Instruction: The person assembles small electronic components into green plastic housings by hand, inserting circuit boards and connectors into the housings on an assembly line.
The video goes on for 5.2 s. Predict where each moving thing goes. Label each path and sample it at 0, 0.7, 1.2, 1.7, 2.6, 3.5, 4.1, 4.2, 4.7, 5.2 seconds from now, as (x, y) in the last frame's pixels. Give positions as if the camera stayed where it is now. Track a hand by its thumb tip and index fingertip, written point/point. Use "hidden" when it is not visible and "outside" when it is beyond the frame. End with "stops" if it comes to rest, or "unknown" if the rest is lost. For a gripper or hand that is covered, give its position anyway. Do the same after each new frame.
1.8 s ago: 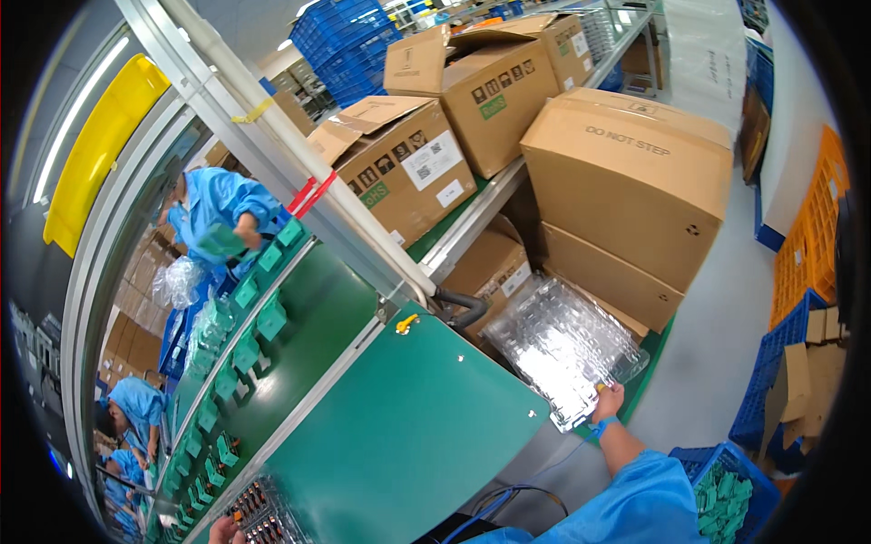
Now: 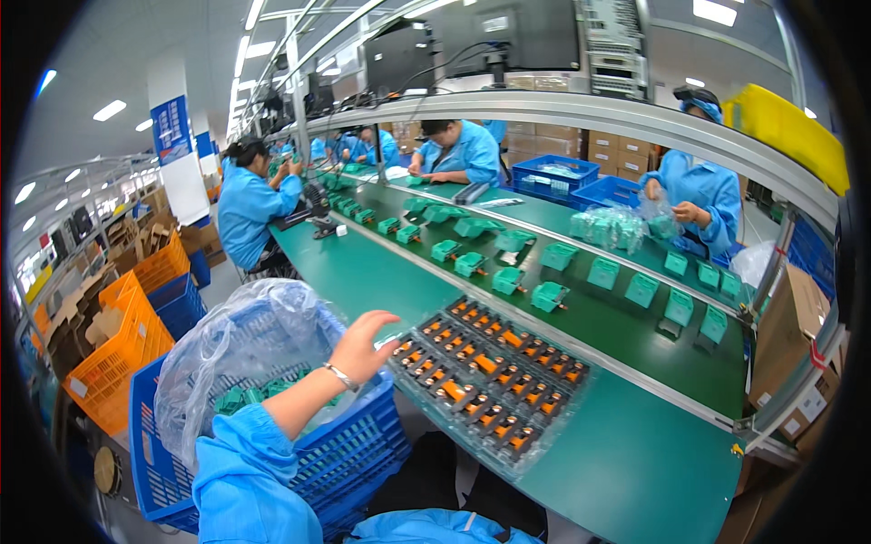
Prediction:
green plastic housing: hidden hidden hidden hidden (328, 433) (344, 325) (510, 401) (502, 402) (493, 345) (491, 336)
black component with orange ribbon cable: hidden hidden hidden hidden hidden hidden hidden hidden (582, 376) (542, 324)
left hand: (397, 346)/(396, 320) (291, 471)/(289, 451) (303, 438)/(301, 428) (335, 452)/(334, 437) (316, 432)/(320, 426) (329, 317)/(328, 304) (496, 404)/(515, 368) (488, 390)/(504, 368) (476, 337)/(489, 338) (475, 353)/(472, 345)
right hand: outside (463, 422)/(459, 383) (515, 468)/(519, 430) unknown

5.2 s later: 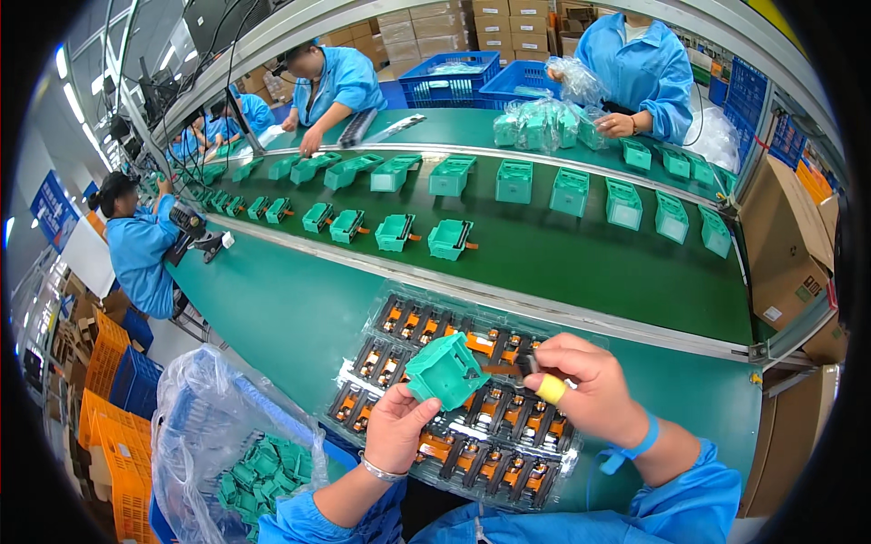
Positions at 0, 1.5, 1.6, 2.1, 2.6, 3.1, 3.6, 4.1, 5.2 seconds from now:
green plastic housing: (445, 370) (495, 349) (555, 268) (536, 260) (496, 259) stops
green plastic housing: hidden hidden hidden hidden hidden hidden hidden (211, 455) (472, 395)
black component with orange ribbon cable: (524, 364) (529, 339) (584, 267) (557, 256) (514, 255) stops
black component with orange ribbon cable: hidden hidden hidden hidden (556, 364) (572, 319) (585, 325) (573, 330) (530, 387)
left hand: (434, 404)/(426, 393) (453, 423)/(435, 385) (436, 411)/(412, 371) (410, 395)/(392, 367) (376, 392)/(360, 365) (281, 492)/(272, 484) (305, 473)/(299, 468) (199, 454)/(188, 442) (468, 418)/(445, 383)
right hand: (532, 381)/(525, 361) (533, 343)/(540, 333) (572, 279)/(582, 273) (551, 256)/(560, 259) (574, 374)/(561, 368) (577, 321)/(579, 319) (588, 330)/(589, 328) (576, 338)/(580, 335) (535, 404)/(539, 388)

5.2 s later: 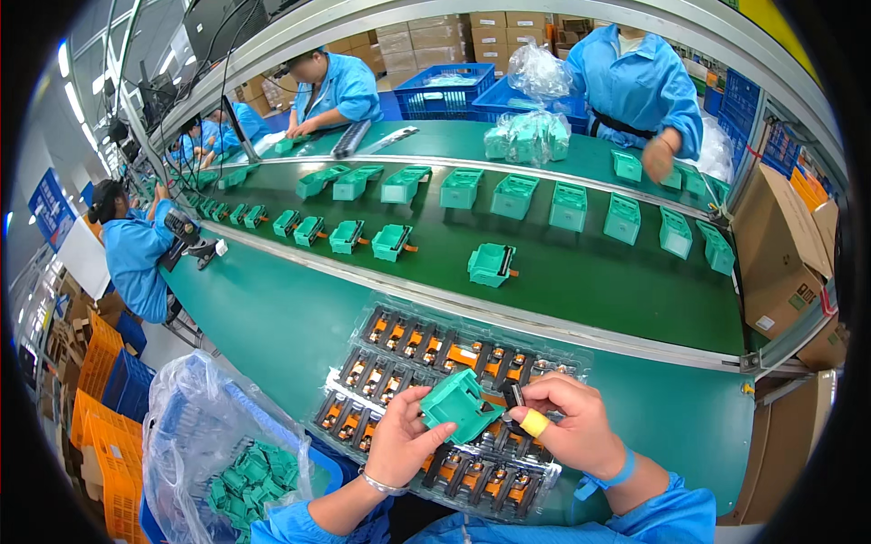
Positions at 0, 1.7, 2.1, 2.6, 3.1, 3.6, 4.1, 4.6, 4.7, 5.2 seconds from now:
green plastic housing: (459, 405) (527, 386) (555, 282) (509, 287) stops
green plastic housing: hidden hidden hidden hidden hidden hidden (204, 449) (302, 486) (329, 472) (437, 428)
black component with orange ribbon cable: (513, 397) (549, 382) (572, 277) (527, 283) stops
black component with orange ribbon cable: hidden hidden hidden (534, 372) (559, 343) (580, 335) (562, 340) (558, 338) (562, 339) (558, 347)
left hand: (453, 427)/(431, 392) (429, 429)/(408, 391) (243, 440)/(229, 421) (255, 493)/(247, 490) (251, 491)/(243, 481) (253, 473)/(253, 469) (200, 461)/(189, 446) (294, 483)/(268, 450) (312, 468)/(293, 423) (424, 417)/(426, 392)
right hand: (517, 414)/(521, 399) (563, 390)/(558, 385) (570, 277)/(578, 279) (548, 367)/(537, 365) (568, 337)/(567, 333) (583, 337)/(583, 323) (564, 344)/(563, 334) (560, 342)/(557, 333) (563, 343)/(560, 334) (560, 357)/(560, 347)

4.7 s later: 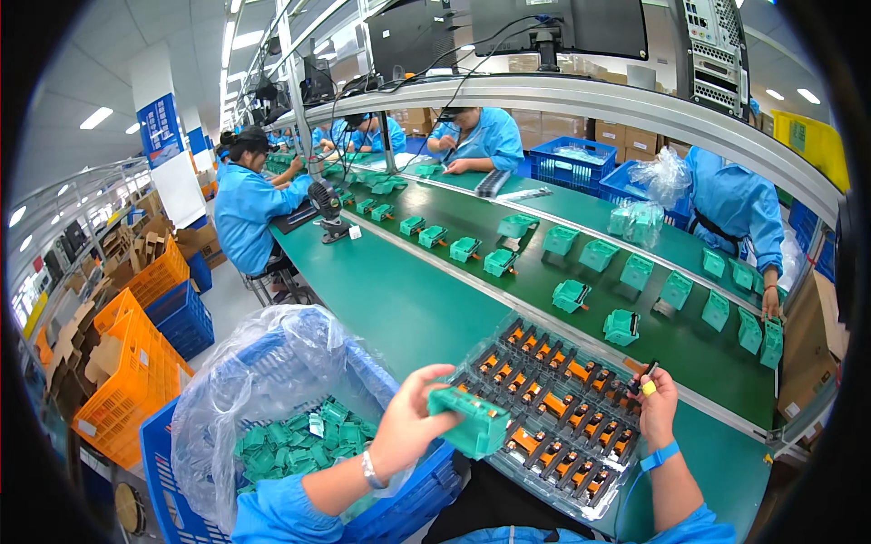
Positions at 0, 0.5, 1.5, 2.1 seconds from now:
green plastic housing: (470, 420) (547, 414) (583, 412) (593, 412)
black component with orange ribbon cable: (644, 373) (641, 377) (607, 401) (604, 412)
left hand: (455, 414)/(455, 372) (545, 399)/(544, 386) (584, 425)/(577, 391) (588, 425)/(588, 392)
right hand: (644, 376)/(644, 369) (641, 385)/(642, 378) (611, 410)/(611, 399) (603, 422)/(604, 410)

